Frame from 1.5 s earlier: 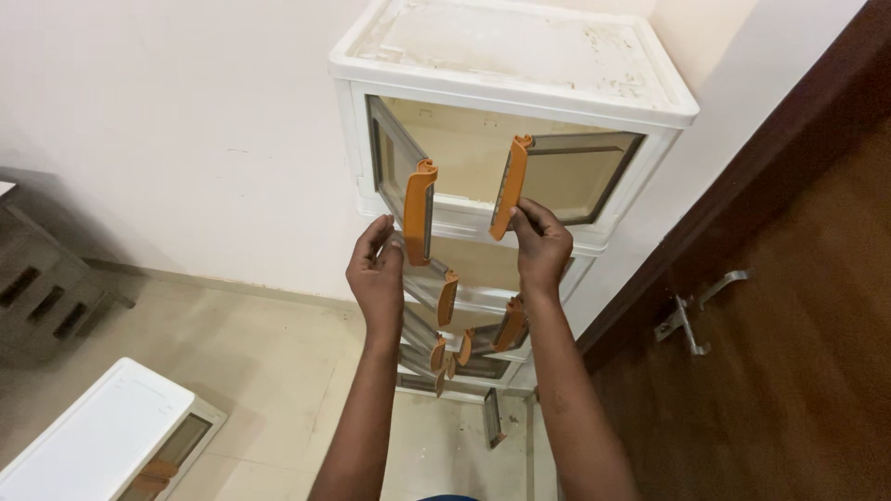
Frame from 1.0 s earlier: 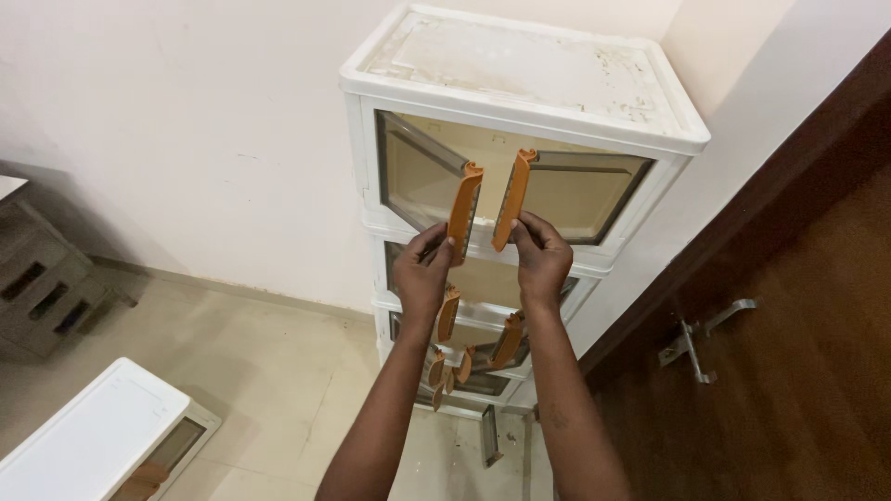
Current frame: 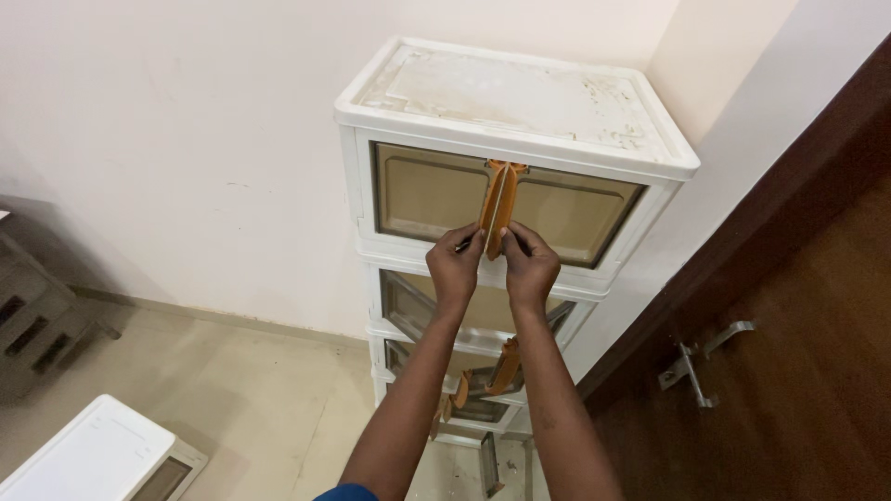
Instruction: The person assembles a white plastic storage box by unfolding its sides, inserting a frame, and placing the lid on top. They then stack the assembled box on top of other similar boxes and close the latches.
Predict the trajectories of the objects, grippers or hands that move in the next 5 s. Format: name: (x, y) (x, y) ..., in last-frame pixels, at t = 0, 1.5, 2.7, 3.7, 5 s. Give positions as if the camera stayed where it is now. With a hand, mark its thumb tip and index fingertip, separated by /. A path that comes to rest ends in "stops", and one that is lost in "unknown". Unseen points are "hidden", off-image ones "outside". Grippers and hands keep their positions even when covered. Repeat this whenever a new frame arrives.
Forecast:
tinted box door with orange handle: (434, 193) (444, 209) (444, 209) hidden hidden
tinted box door with orange handle: (568, 216) (590, 219) (590, 219) hidden hidden
tinted box door with orange handle: (409, 303) (409, 303) (433, 312) stops
tinted box door with orange handle: (535, 344) (535, 344) (513, 337) (507, 335) (540, 323)
left hand: (480, 233)/(475, 222) (437, 318)/(441, 310) (466, 345)/(460, 332) (469, 331)/(466, 324) (466, 322)/(462, 317)
right hand: (506, 231)/(509, 222) (580, 328)/(577, 322) (505, 360)/(506, 350) (485, 333)/(487, 325) (502, 328)/(504, 325)

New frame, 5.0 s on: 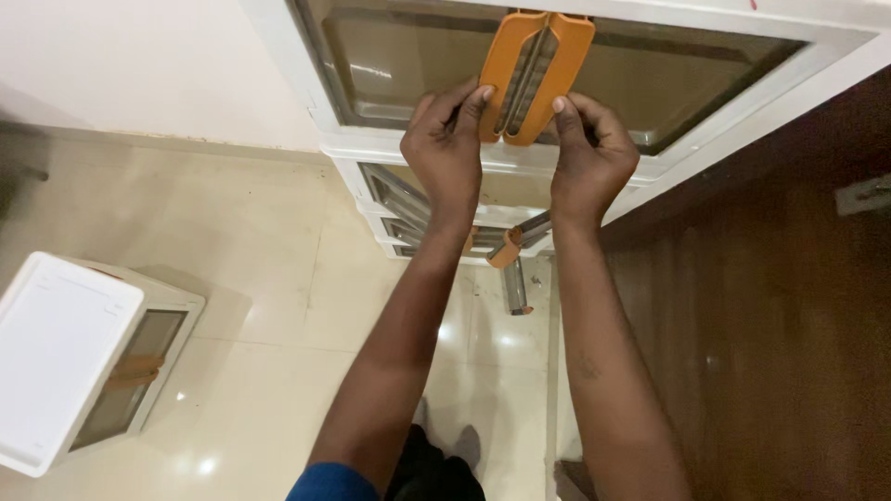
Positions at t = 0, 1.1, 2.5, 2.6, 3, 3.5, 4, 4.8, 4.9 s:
tinted box door with orange handle: (408, 67) (425, 98) hidden hidden hidden hidden hidden hidden hidden
tinted box door with orange handle: (661, 84) (621, 107) hidden hidden hidden hidden hidden hidden hidden
tinted box door with orange handle: (398, 195) (419, 191) (412, 154) (411, 154) (412, 140) (421, 133) (418, 133) hidden hidden
tinted box door with orange handle: (533, 230) (562, 211) (550, 147) (551, 144) (562, 133) (571, 121) (577, 104) (577, 127) (577, 127)
tinted box door with orange handle: (404, 232) (404, 232) (404, 232) (404, 232) (404, 232) (404, 232) (404, 232) (437, 204) (438, 198)
left hand: (486, 92)/(478, 80) (462, 235)/(451, 215) (474, 137)/(470, 126) (475, 134)/(470, 123) (471, 114)/(469, 101) (472, 104)/(470, 97) (467, 112)/(465, 100) (475, 205)/(468, 198) (479, 208)/(469, 197)
right hand: (563, 105)/(566, 101) (520, 251)/(534, 233) (490, 139)/(498, 124) (491, 136)/(497, 122) (502, 118)/(506, 103) (519, 110)/(521, 96) (518, 116)/(521, 112) (509, 194)/(519, 173) (503, 201)/(517, 176)

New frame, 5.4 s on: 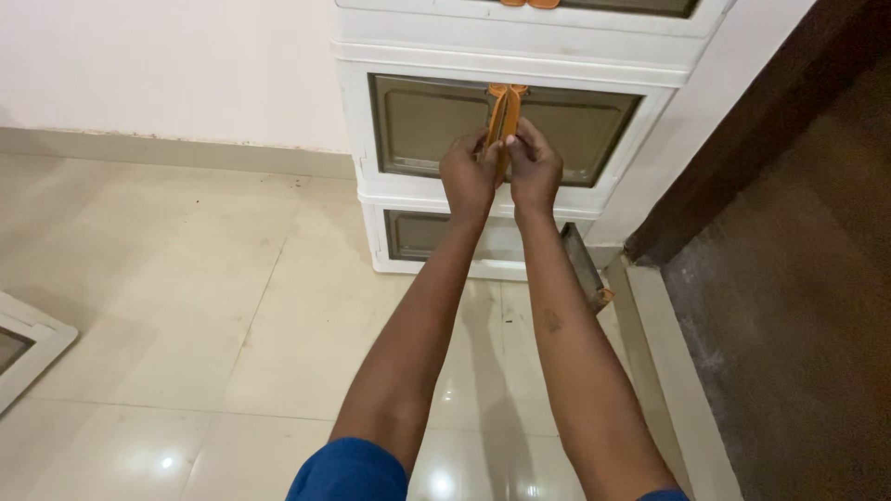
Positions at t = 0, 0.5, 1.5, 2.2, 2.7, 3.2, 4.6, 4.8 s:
tinted box door with orange handle: (433, 127) (431, 122) (418, 128) (409, 166) stops
tinted box door with orange handle: (571, 136) (574, 129) (579, 136) (529, 169) stops
tinted box door with orange handle: (586, 269) (586, 269) (586, 269) (564, 280) (543, 279) (517, 260) (515, 243) (517, 244)
left hand: (496, 145)/(485, 130) (490, 123)/(489, 118) (468, 123)/(463, 117) (444, 233)/(441, 243) (464, 250)/(460, 260) (456, 257)/(448, 249) (461, 249)/(457, 241) (461, 248)/(459, 242)
right hand: (511, 137)/(517, 116) (516, 128)/(522, 118) (527, 133)/(531, 129) (576, 262)/(581, 274) (544, 299)/(548, 290) (498, 276)/(499, 273) (478, 247)/(479, 242) (481, 250)/(482, 245)

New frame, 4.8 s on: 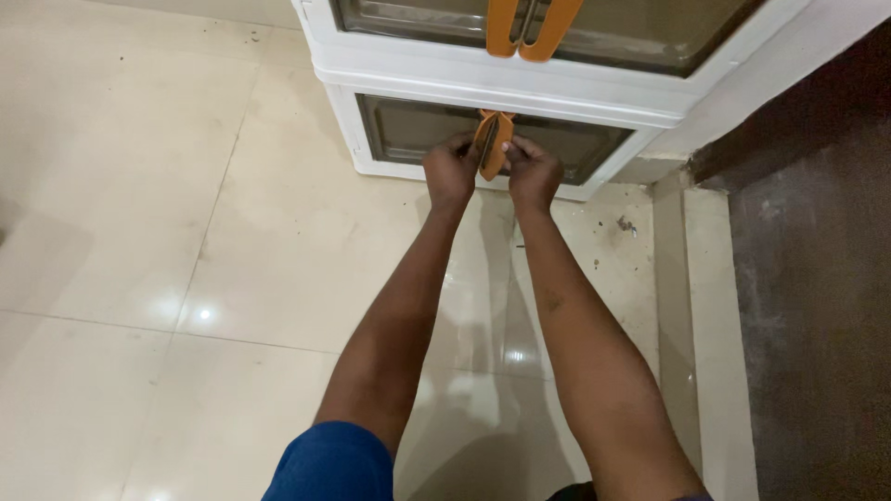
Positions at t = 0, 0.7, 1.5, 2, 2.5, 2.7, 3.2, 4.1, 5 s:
tinted box door with orange handle: (418, 134) (415, 138) (389, 140) stops
left hand: (478, 145)/(476, 135) (462, 137)/(456, 139) (464, 108)/(463, 109) (496, 49)/(482, 27) outside unknown
right hand: (504, 147)/(506, 140) (513, 140)/(516, 144) (533, 119)/(528, 129) (593, 53)/(585, 47) outside unknown

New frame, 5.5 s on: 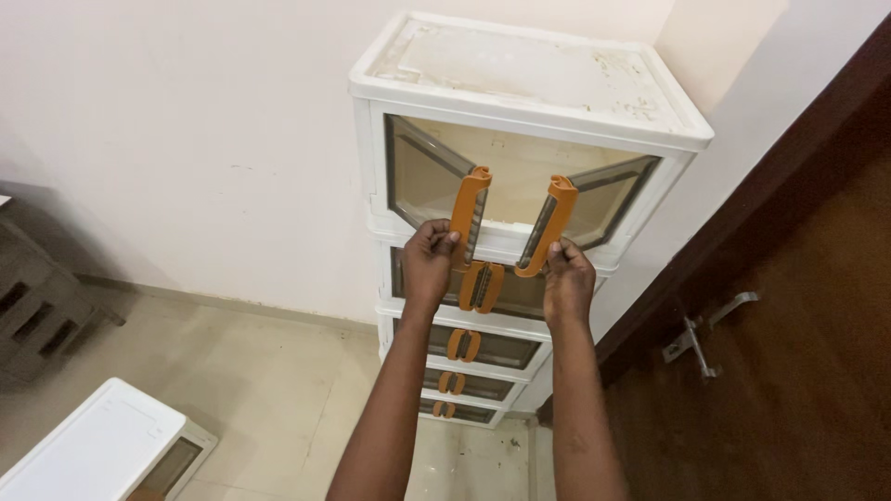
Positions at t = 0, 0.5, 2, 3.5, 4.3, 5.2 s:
tinted box door with orange handle: (434, 184) (465, 186) (471, 172) (457, 231) stops
tinted box door with orange handle: (592, 212) (604, 208) (599, 193) (580, 252) stops
tinted box door with orange handle: (429, 278) (429, 278) (429, 278) (429, 278) (441, 310) (431, 311)
tinted box door with orange handle: (522, 295) (522, 295) (522, 295) (522, 295) (553, 327) (568, 336)
left hand: (454, 235)/(456, 230) (494, 228)/(493, 223) (503, 202)/(505, 198) (487, 226)/(480, 233) (493, 324)/(489, 324) (456, 357)/(451, 357)
right hand: (556, 241)/(546, 237) (557, 241)/(558, 234) (544, 212)/(545, 209) (545, 243)/(539, 251) (504, 329)/(512, 317) (544, 367)/(543, 361)

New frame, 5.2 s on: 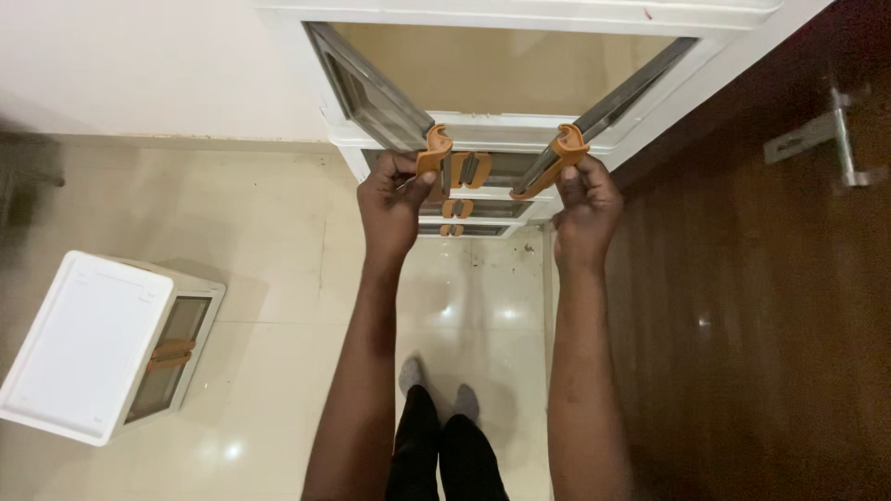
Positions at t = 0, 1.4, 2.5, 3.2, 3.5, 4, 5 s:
tinted box door with orange handle: (376, 100) (395, 79) (399, 91) stops
tinted box door with orange handle: (613, 111) (580, 80) (566, 102) (566, 102) (566, 102) (566, 102) hidden
left hand: (431, 173)/(423, 173) (473, 99)/(466, 93) (427, 130)/(420, 139) (263, 274)/(307, 237) (185, 373)/(242, 316) outside/(64, 406) outside
right hand: (567, 169)/(564, 160) (511, 101)/(515, 86) (507, 111)/(504, 135) (463, 194)/(437, 188) (414, 244)/(392, 229) (261, 295)/(256, 284) outside

